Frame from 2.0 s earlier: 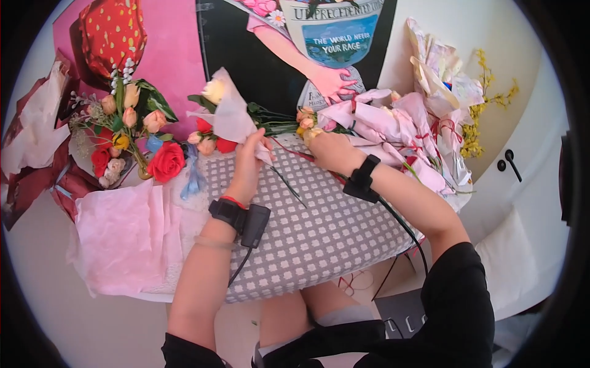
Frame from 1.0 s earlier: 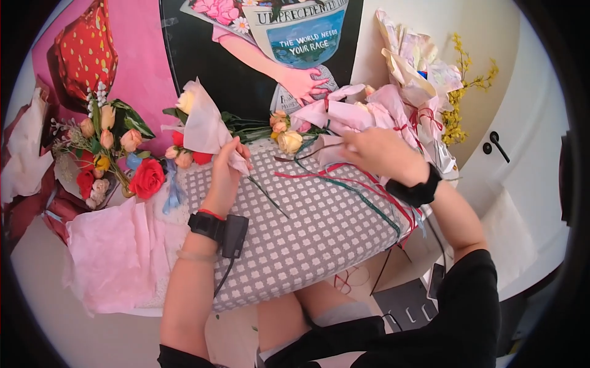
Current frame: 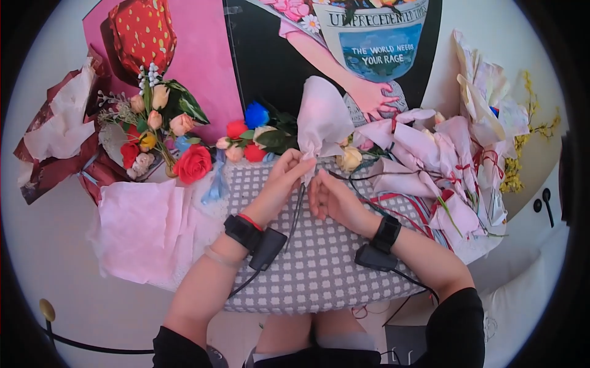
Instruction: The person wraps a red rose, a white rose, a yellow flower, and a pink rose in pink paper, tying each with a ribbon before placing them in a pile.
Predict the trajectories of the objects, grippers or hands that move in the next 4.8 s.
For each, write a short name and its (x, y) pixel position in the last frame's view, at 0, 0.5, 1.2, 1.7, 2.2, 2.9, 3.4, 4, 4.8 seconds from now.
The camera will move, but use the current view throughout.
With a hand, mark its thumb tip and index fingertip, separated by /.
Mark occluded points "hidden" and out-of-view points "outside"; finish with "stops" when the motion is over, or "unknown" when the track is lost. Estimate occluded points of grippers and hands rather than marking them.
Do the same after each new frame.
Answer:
translucent pale pink wrapping sheet: (322, 120) (336, 126) (342, 126) (322, 133) (320, 137) (333, 145) (340, 133) (350, 134) (332, 120)
cream and pink rose pair: (315, 138) (330, 142) (334, 140) (318, 140) (297, 115) (305, 121) (273, 134) (299, 134) (293, 115)
left hand: (307, 159)/(309, 159) (319, 171)/(318, 174) (318, 173)/(323, 175) (323, 176)/(321, 166) (298, 164)/(305, 145) (321, 172)/(315, 152) (312, 165)/(308, 149) (309, 162)/(301, 151) (295, 148)/(294, 144)
right hand: (324, 171)/(310, 195) (331, 166)/(325, 180) (336, 162)/(325, 174) (327, 172)/(323, 179) (339, 164)/(335, 173) (331, 168)/(318, 183) (339, 163)/(329, 180) (357, 154)/(342, 173) (327, 169)/(318, 186)

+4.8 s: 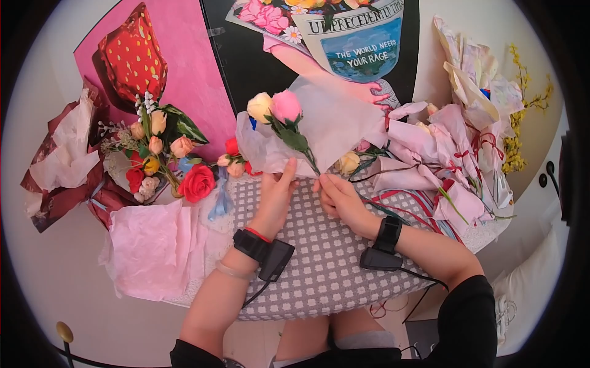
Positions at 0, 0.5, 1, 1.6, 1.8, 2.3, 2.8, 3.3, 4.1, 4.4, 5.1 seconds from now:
translucent pale pink wrapping sheet: (323, 127) (337, 195) (336, 287) (334, 280) (338, 227) (321, 175) (310, 165) (293, 158) (154, 242) stops
cream and pink rose pair: (284, 127) (440, 1) (285, 96) (304, 140) (297, 138) stops
left hand: (291, 159)/(289, 154) (283, 171)/(296, 161) (334, 244)/(346, 238) (326, 234)/(338, 225) (296, 189)/(309, 185) (270, 158)/(273, 153) (272, 157)/(268, 153) (219, 142)/(233, 142) (114, 256)/(97, 247) (165, 266)/(149, 245) (174, 276)/(151, 246)
right hand: (323, 175)/(317, 192) (411, 62)/(395, 69) (327, 113)/(326, 109) (347, 125)/(347, 123) (329, 111)/(326, 106) (364, 145)/(336, 149) (345, 154)/(322, 156) (333, 169)/(327, 155) (330, 170)/(325, 169) (325, 175)/(322, 172) (321, 183)/(318, 180)

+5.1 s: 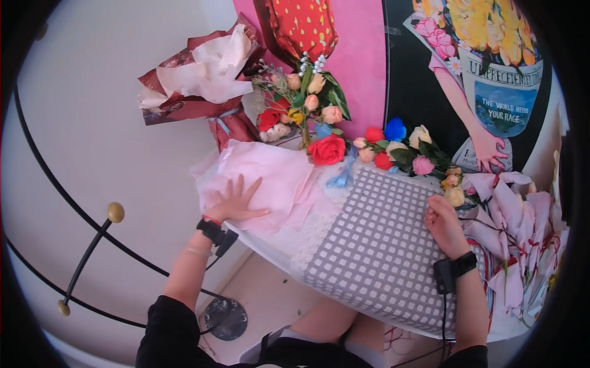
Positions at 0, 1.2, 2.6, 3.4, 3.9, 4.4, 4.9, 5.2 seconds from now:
pink wrapping sheet: (510, 283) (510, 283) (510, 283) (508, 278) (540, 262) hidden (440, 164) (440, 163)
hot pink rose stems: hidden hidden hidden (505, 270) (532, 277) hidden (423, 184) (424, 181)
left hand: (268, 216)/(258, 182) (258, 196)/(256, 180) (423, 209)/(416, 224) (423, 197)/(413, 212) (421, 196)/(417, 209) (422, 197)/(419, 209) (411, 172)/(424, 202) (414, 175)/(418, 193)
right hand: (433, 203)/(432, 199) (426, 208)/(421, 207) (431, 205)/(424, 205) (508, 295)/(518, 269) (532, 273)/(548, 248) unknown

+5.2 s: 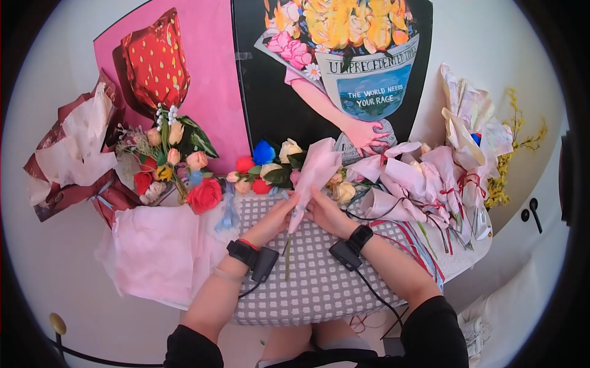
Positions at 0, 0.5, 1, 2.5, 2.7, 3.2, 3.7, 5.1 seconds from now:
pink wrapping sheet: (316, 171) (322, 178) (327, 178) (321, 178) (321, 177) (321, 178) (327, 179) (327, 180)
hot pink rose stems: (306, 193) (310, 198) (315, 200) stops
light blue ribbon: (301, 209) (303, 209) (305, 205) (300, 210) (299, 208) (289, 203) (289, 209) (301, 212)
left hand: (294, 193)/(304, 206) (293, 193)/(295, 204) (287, 190)/(294, 208) (298, 197)/(298, 201) (295, 194)/(290, 201) (262, 181)/(261, 194) (252, 179)/(257, 189) (297, 202)/(300, 203)
right hand: (314, 186)/(296, 185) (313, 192)/(299, 188) (319, 191)/(309, 191) (315, 195)/(305, 195) (314, 195)/(304, 191) (313, 195)/(301, 192) (320, 193)/(310, 195) (317, 190)/(305, 198)

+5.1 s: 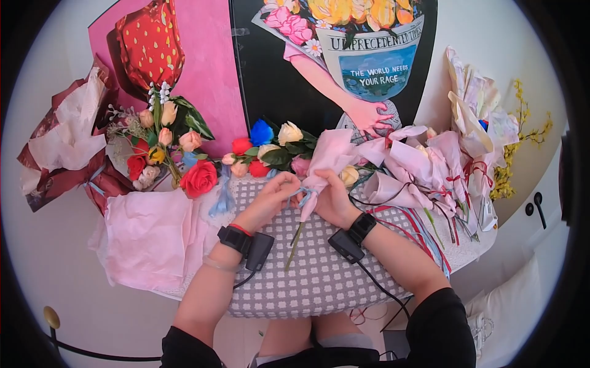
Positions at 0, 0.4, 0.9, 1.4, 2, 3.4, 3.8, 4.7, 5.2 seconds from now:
pink wrapping sheet: (329, 160) (329, 160) (330, 158) (325, 145) (268, 130) (268, 129) (283, 126) (281, 148) (286, 152)
hot pink rose stems: (315, 184) (316, 184) (318, 184) (307, 173) (261, 159) (263, 159) (284, 160) (294, 176) (298, 181)
light blue ribbon: (301, 194) (291, 181) (271, 188) (316, 231) (300, 228) (362, 220) (402, 226) stops
left hand: (297, 183)/(300, 184) (271, 173)/(269, 168) (223, 169)/(221, 168) (286, 173)/(285, 176) (267, 163)/(267, 162) (263, 161)/(265, 167) (287, 166)/(292, 167) (303, 179)/(296, 168) (302, 180)/(304, 177)
right hand: (318, 171)/(305, 179) (320, 171)/(312, 174) (321, 170)/(314, 178) (309, 160)/(297, 173) (343, 240)/(338, 237) (331, 183)/(333, 176) (298, 207)/(288, 211) (303, 201)/(294, 203) (311, 192)/(304, 195)

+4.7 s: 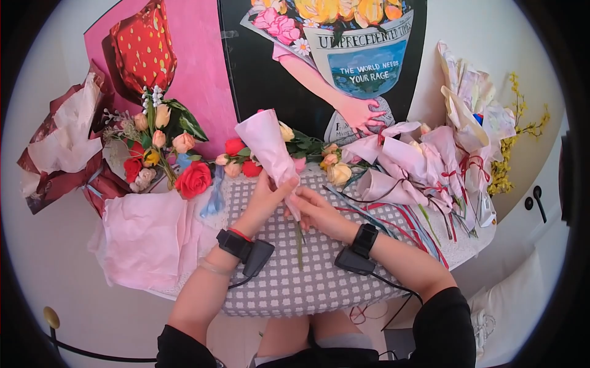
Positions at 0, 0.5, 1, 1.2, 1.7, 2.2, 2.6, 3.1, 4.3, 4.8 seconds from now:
pink wrapping sheet: (270, 147) (275, 151) (278, 154) (284, 149) (280, 152) (285, 147) (285, 146) (277, 129) (270, 147) (258, 149)
hot pink rose stems: (284, 175) (288, 180) (293, 180) (298, 175) (286, 178) (288, 176) (285, 173) (284, 138) (258, 168) (214, 150)
left hand: (292, 177)/(286, 167) (292, 178)/(294, 175) (292, 175)/(298, 180) (294, 179)/(300, 181) (302, 188)/(299, 176) (295, 184)/(289, 162) (287, 179)/(280, 162) (283, 171)/(279, 155) (284, 177)/(286, 167) (271, 172)/(272, 164)
right hand: (293, 199)/(285, 201) (301, 189)/(294, 193) (305, 186)/(300, 191) (311, 181)/(304, 183) (306, 185)/(299, 182) (319, 173)/(312, 175) (338, 166)/(326, 172) (304, 186)/(297, 191) (306, 189)/(296, 211) (305, 186)/(296, 197)

